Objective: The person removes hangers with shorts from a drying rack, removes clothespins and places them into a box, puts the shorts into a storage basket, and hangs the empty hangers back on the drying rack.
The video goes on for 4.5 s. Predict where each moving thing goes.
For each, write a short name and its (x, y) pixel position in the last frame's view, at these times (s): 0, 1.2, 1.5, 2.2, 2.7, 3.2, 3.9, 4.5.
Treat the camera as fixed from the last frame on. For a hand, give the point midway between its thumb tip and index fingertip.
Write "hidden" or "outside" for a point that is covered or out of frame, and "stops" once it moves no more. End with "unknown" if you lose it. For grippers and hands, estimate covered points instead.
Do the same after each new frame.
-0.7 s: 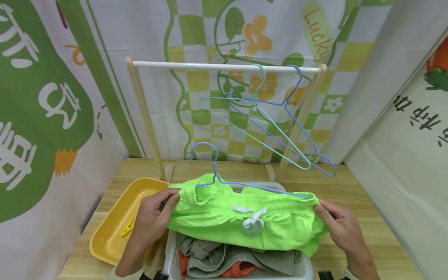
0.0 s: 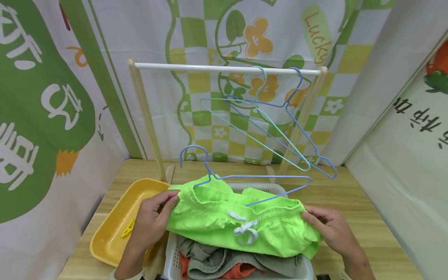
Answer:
neon green shorts: (244, 220) (243, 227) (242, 227) (242, 226) (242, 227) (241, 228) (241, 229) hidden
lavender-blue wire hanger: (227, 189) (235, 209) (237, 214) (285, 206) (287, 150) (259, 125) (245, 121) hidden
left hand: (184, 197) (201, 209) (203, 211) (194, 225) (204, 237) (208, 240) (210, 243) unknown
right hand: (302, 212) (301, 207) (301, 215) (358, 211) (346, 189) (311, 159) (291, 148) unknown

